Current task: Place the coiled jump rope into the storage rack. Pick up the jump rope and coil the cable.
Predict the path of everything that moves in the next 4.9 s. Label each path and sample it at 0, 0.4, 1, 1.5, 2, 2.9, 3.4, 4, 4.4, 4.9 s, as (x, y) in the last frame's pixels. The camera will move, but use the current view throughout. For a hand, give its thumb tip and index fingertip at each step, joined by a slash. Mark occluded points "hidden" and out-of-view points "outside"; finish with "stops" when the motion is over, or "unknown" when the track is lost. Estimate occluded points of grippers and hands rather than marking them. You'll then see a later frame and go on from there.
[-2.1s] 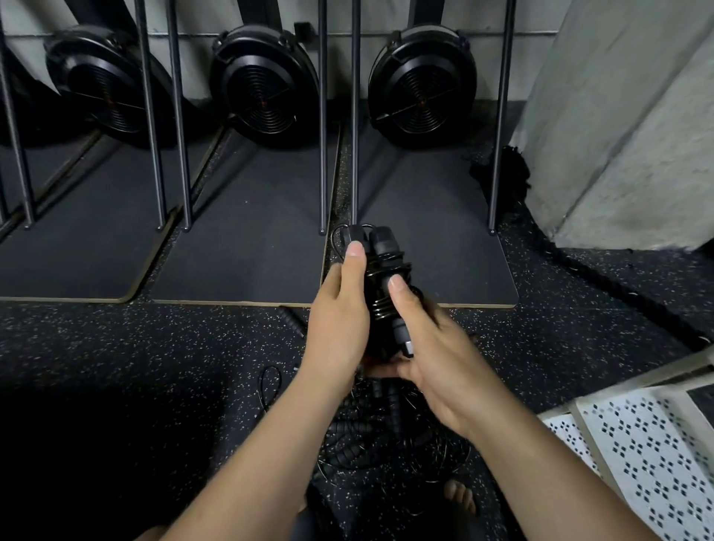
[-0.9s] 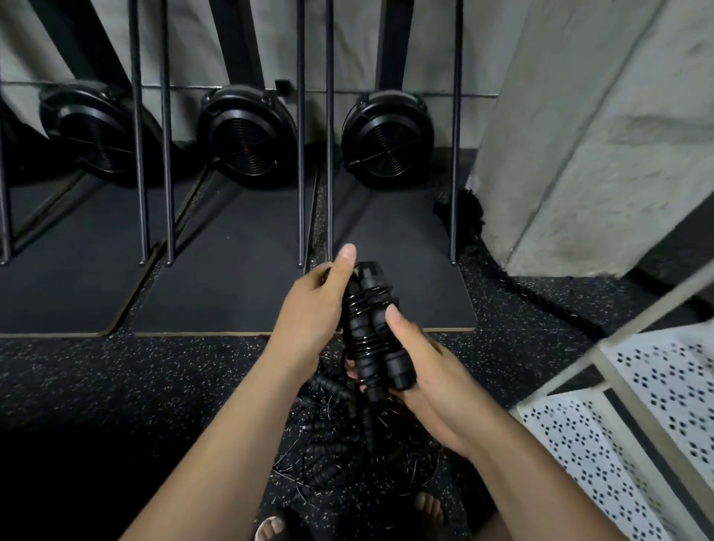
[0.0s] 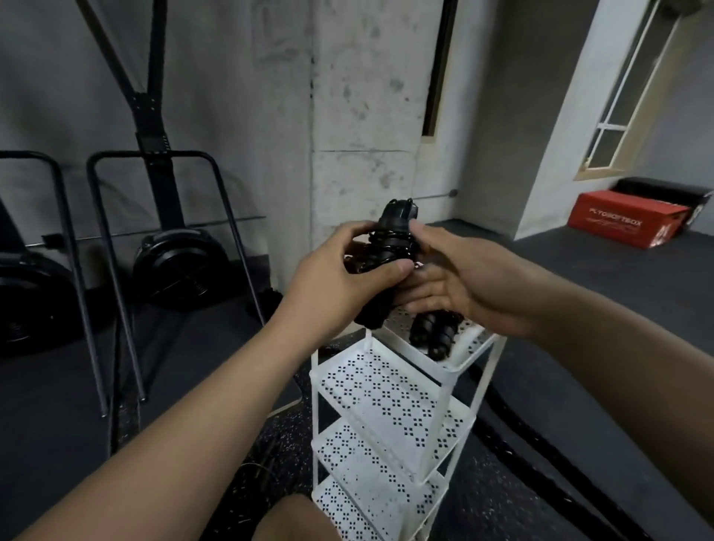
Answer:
coiled black jump rope: (386, 257) (379, 270) (405, 285) (456, 288) (464, 304) (461, 311) (452, 318) (452, 318) hidden hidden
left hand: (411, 263)/(387, 223) (381, 276)/(377, 240) (410, 297)/(411, 262) (465, 309)/(450, 268) (480, 324)/(459, 294) (471, 320)/(478, 303) (439, 284)/(451, 272) (252, 360)/(266, 357) (202, 453)/(211, 451) (208, 494)/(217, 493)
right hand: (413, 221)/(388, 255) (432, 264)/(416, 270) (469, 330)/(428, 287) (455, 308)/(456, 284) (474, 277)/(469, 286) (459, 262)/(463, 283) (454, 234)/(456, 257) (259, 331)/(268, 347) (233, 438)/(233, 448) (265, 472)/(255, 475)

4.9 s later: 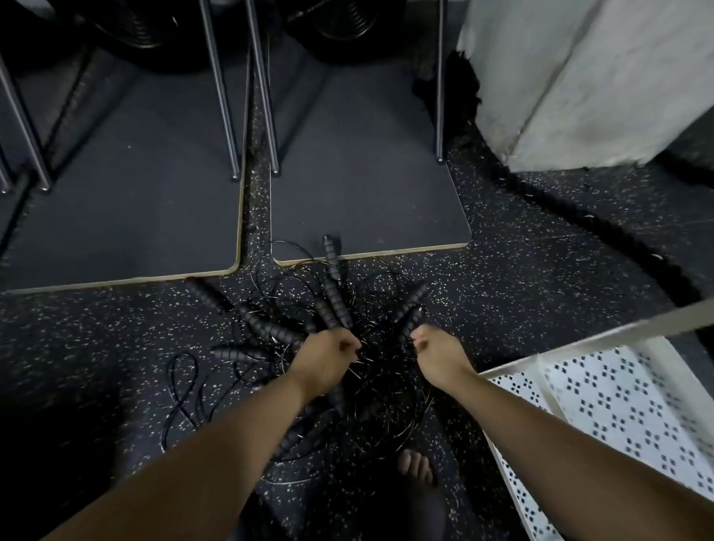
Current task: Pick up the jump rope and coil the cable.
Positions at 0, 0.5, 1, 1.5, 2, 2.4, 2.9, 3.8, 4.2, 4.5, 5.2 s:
black jump rope with foam handles: (411, 307) (411, 307) (404, 308) (377, 256) (305, 166) outside (276, 214) (316, 201) (373, 185) (413, 128) (321, 196)
left hand: (350, 345)/(360, 347) (349, 343)/(359, 344) (362, 328)/(362, 303) (376, 290)/(371, 267) (338, 309)/(354, 310) (291, 306)/(312, 313) (236, 255)/(249, 290) (204, 236)/(229, 230) (340, 306)/(336, 295) (285, 260)/(293, 240) (282, 265)/(290, 259)
right hand: (427, 346)/(410, 338) (421, 312)/(402, 282) (416, 308)/(418, 289) (392, 250)/(426, 242) (294, 115)/(363, 95) unknown

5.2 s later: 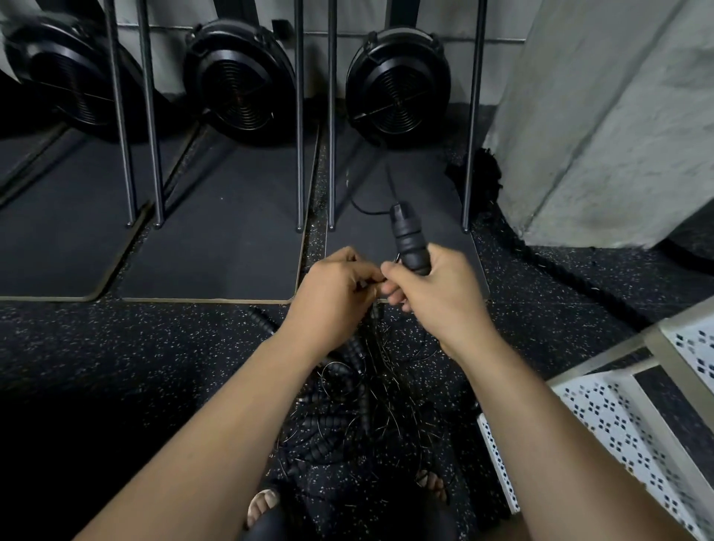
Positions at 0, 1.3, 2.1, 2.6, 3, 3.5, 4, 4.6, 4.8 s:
black jump rope with foam handles: (407, 254) (446, 233) (406, 251) (462, 231) (455, 235) (414, 246) (457, 238) (441, 243) (410, 244)
left hand: (379, 289)/(386, 285) (398, 286)/(389, 287) (370, 291)/(387, 286) (322, 286)/(331, 280) (408, 311)/(416, 301) (398, 295)/(398, 302) (360, 280)/(372, 271) (408, 301)/(405, 293) (380, 300)/(378, 310)
right hand: (388, 265)/(394, 268) (411, 224)/(418, 229) (388, 265)/(395, 269) (433, 219)/(437, 225) (423, 224)/(429, 233) (392, 264)/(396, 264) (430, 227)/(434, 229) (406, 238)/(409, 239) (376, 255)/(383, 257)

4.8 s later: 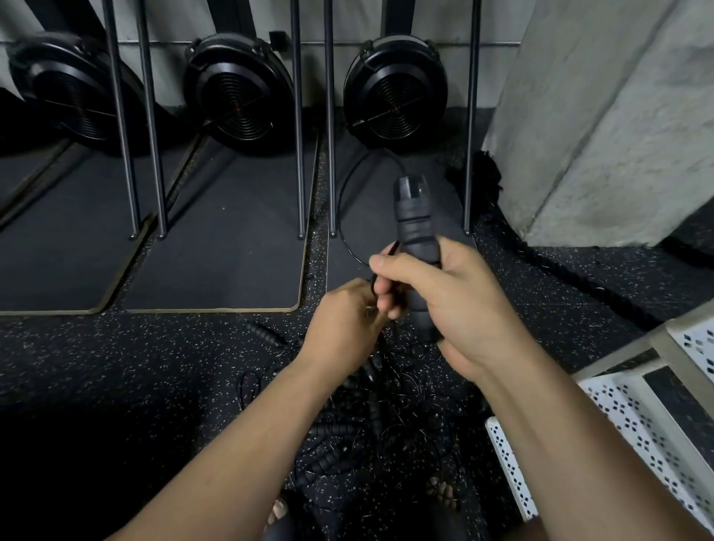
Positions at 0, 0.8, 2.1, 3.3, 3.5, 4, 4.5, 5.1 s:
black jump rope with foam handles: (411, 252) (419, 252) (456, 239) (466, 238) (404, 268) (440, 250) (454, 238) (439, 270)
left hand: (382, 308)/(381, 319) (390, 302)/(374, 319) (396, 312)/(393, 311) (400, 301)/(391, 310) (385, 294)/(384, 312) (398, 299)/(389, 302) (395, 300)/(398, 298) (394, 320)/(374, 317)
right hand: (377, 265)/(384, 267) (397, 264)/(401, 266) (419, 230)/(427, 230) (431, 222)/(433, 222) (379, 285)/(383, 281) (406, 243)/(415, 244) (416, 226)/(425, 231) (427, 242)/(431, 243)

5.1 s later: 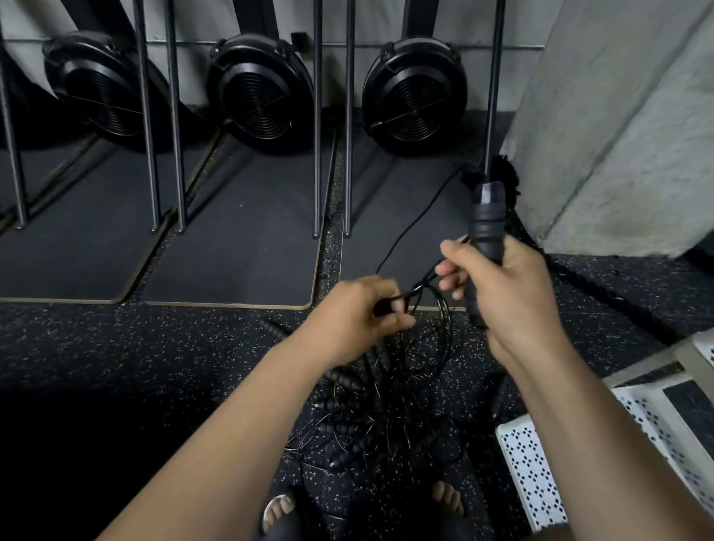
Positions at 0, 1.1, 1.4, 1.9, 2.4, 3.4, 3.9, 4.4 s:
black jump rope with foam handles: (460, 273) (458, 273) (483, 267) (463, 273) (477, 271) (453, 279) (441, 289) (426, 289)
left hand: (412, 321)/(392, 317) (412, 308)/(431, 296) (406, 299)/(427, 279) (395, 268)/(402, 291) (415, 315)/(425, 295) (423, 282)/(419, 272) (426, 294)/(432, 256) (426, 301)/(415, 263)
right hand: (449, 245)/(453, 246) (438, 240)/(446, 245) (477, 227)/(485, 233) (453, 239)/(459, 244) (461, 230)/(469, 237) (423, 261)/(430, 259) (418, 267)/(409, 271) (409, 258)/(413, 254)

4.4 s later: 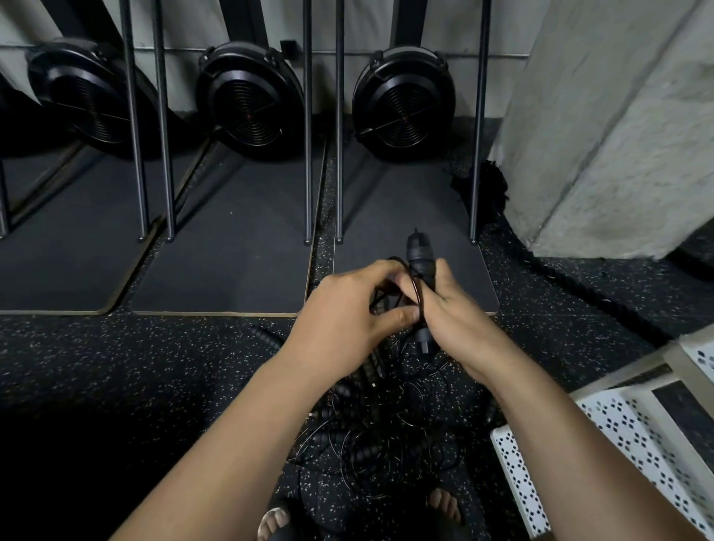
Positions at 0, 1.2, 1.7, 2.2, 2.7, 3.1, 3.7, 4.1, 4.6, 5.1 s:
black jump rope with foam handles: (419, 297) (393, 287) (400, 299) (382, 255) (397, 286) (376, 273) (391, 287) (388, 282) (352, 272) (360, 269)
left hand: (420, 309)/(408, 270) (395, 309)/(388, 266) (360, 306)/(398, 294) (354, 274)/(379, 238) (424, 332)/(409, 313) (408, 292)/(395, 306) (417, 329)/(415, 315) (412, 311)/(394, 321) (388, 274)/(377, 289) (389, 275)/(387, 276)
right hand: (402, 265)/(406, 261) (399, 287)/(392, 293) (470, 291)/(463, 261) (385, 306)/(385, 304) (435, 237)/(423, 261) (423, 274)/(410, 291) (442, 234)/(428, 253) (445, 244)/(429, 257) (367, 327)/(374, 325) (437, 273)/(459, 238)

